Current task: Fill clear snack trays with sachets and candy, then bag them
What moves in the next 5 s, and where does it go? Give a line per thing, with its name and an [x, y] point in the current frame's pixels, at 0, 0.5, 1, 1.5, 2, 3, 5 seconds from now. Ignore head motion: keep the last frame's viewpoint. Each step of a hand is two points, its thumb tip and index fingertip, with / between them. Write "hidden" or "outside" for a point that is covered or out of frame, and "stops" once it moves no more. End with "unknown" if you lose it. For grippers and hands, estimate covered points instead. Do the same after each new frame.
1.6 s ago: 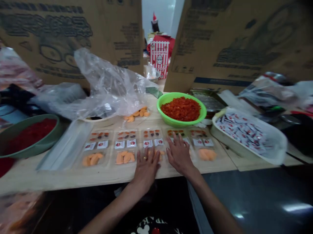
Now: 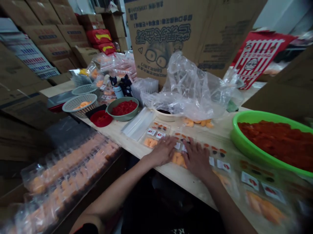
clear snack tray with orange candy and sachets: [155, 135] [155, 135] [155, 135] [155, 135] [155, 135] [155, 135] [178, 181]
clear plastic packaging bag: hidden hidden hidden [139, 124] [155, 138] [154, 135] [157, 136]
left hand: [173, 149]/[176, 140] [169, 153]/[168, 141] [157, 136]/[158, 131] [140, 125]/[139, 128] [158, 147]/[156, 135] [152, 142]/[149, 145] [150, 143]/[155, 132]
right hand: [184, 151]/[184, 141] [189, 155]/[190, 144] [182, 153]/[183, 144] [182, 152]/[183, 143] [158, 131]/[157, 127] [160, 143]/[158, 146] [181, 165]/[173, 153]

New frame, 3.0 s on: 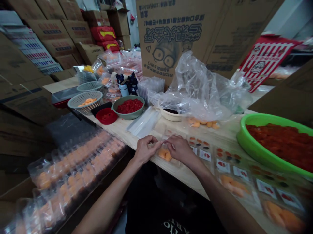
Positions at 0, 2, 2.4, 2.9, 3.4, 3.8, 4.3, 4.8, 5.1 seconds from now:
clear snack tray with orange candy and sachets: [169, 150] [190, 181] [192, 184] [200, 189] [191, 175] [187, 194] [184, 169] [165, 155] [160, 151]
clear plastic packaging bag: [162, 135] [165, 136] [176, 132] [164, 125] [163, 126] [175, 136] [175, 138] [164, 139] [160, 138]
left hand: [161, 142]/[157, 145] [158, 142]/[163, 132] [163, 145]/[175, 134] [153, 137]/[170, 125] [157, 148]/[181, 140] [161, 139]/[178, 130] [164, 152]/[181, 144] [165, 183]/[165, 152] [164, 175]/[163, 157]
right hand: [168, 143]/[166, 146] [194, 166]/[184, 153] [196, 173]/[187, 162] [201, 173]/[190, 159] [198, 165]/[193, 148] [195, 175]/[185, 151] [192, 159]/[192, 141] [172, 150]/[173, 143] [160, 160]/[158, 147]

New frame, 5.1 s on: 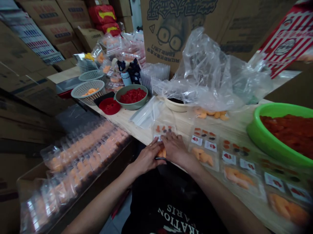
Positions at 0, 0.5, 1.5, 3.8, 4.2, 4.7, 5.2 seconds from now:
clear snack tray with orange candy and sachets: [164, 141] [164, 136] [169, 141] [194, 131] stops
clear snack tray with orange candy and sachets: [203, 147] [203, 147] [203, 147] [147, 147] [177, 160] [173, 174] [175, 155]
clear plastic packaging bag: [164, 129] [163, 125] [170, 136] [192, 128] stops
clear plastic packaging bag: hidden hidden hidden [149, 109] [153, 112] [163, 120] [157, 115]
left hand: [167, 164]/[166, 147] [165, 154]/[154, 133] [171, 161]/[167, 147] [139, 120]/[140, 121] [145, 116]/[151, 114] [157, 132]/[161, 122] [152, 134]/[163, 124]
right hand: [164, 150]/[162, 137] [162, 139]/[161, 133] [169, 149]/[165, 144] [154, 140]/[155, 132] [181, 153]/[181, 140] [178, 161]/[168, 147] [178, 148]/[174, 140]

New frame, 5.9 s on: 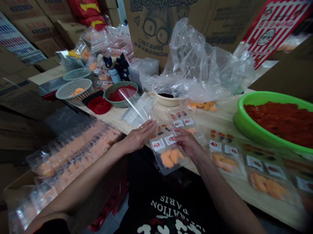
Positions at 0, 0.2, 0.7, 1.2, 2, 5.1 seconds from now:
clear snack tray with orange candy and sachets: [183, 124] [183, 124] [183, 124] [183, 124] [183, 124] outside
clear snack tray with orange candy and sachets: [166, 148] [170, 153] [168, 149] [157, 148] [149, 130] outside
clear plastic packaging bag: [182, 121] [182, 121] [182, 121] [182, 121] [182, 121] outside
clear plastic packaging bag: [136, 107] [146, 107] [142, 108] [141, 113] [149, 121] outside
left hand: [141, 137]/[156, 123] [143, 130]/[153, 115] [144, 136]/[160, 124] [145, 133]/[151, 123] [152, 150]/[149, 127] [3, 182]/outside
right hand: [173, 139]/[171, 129] [175, 143]/[169, 131] [175, 139]/[172, 126] [162, 139]/[162, 128] [155, 135]/[151, 127] unknown

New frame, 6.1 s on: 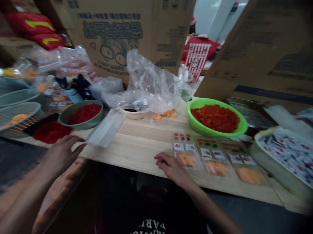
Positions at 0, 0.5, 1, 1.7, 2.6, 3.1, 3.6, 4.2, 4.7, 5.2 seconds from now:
clear snack tray with orange candy and sachets: [185, 151] [185, 151] [185, 151] [185, 151] [178, 164] [173, 175] [169, 170] [161, 162] [158, 165] [160, 161]
clear plastic packaging bag: hidden hidden [117, 130] [142, 139] [153, 133] [154, 134] [155, 134] [157, 138] [151, 134] [153, 134]
stack of flat clear bags: [107, 128] [121, 128] [116, 131] stops
right hand: [162, 162]/[157, 159] [183, 153]/[182, 143] [165, 149]/[163, 141] [154, 153]/[150, 146] unknown

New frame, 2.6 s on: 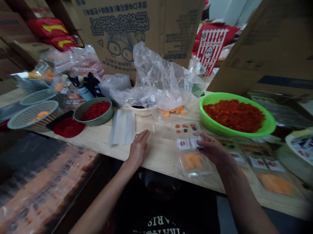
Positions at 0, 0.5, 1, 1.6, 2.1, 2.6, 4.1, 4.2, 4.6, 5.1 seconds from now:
clear snack tray with orange candy and sachets: [184, 163] [179, 175] [176, 170] [168, 161] [164, 163] [167, 160] [164, 153] [163, 154] [160, 151] [163, 152]
clear plastic packaging bag: [159, 130] [161, 132] [161, 132] [163, 135] [157, 131] [159, 132] [160, 136] [159, 136] [158, 138] [161, 143]
left hand: [144, 143]/[152, 134] [147, 149]/[159, 138] [145, 151]/[157, 138] [153, 160]/[164, 147] [155, 144]/[151, 132] [160, 154]/[156, 140] [170, 180]/[162, 157] [170, 181]/[162, 158] [165, 177]/[159, 148] [168, 176]/[162, 149]

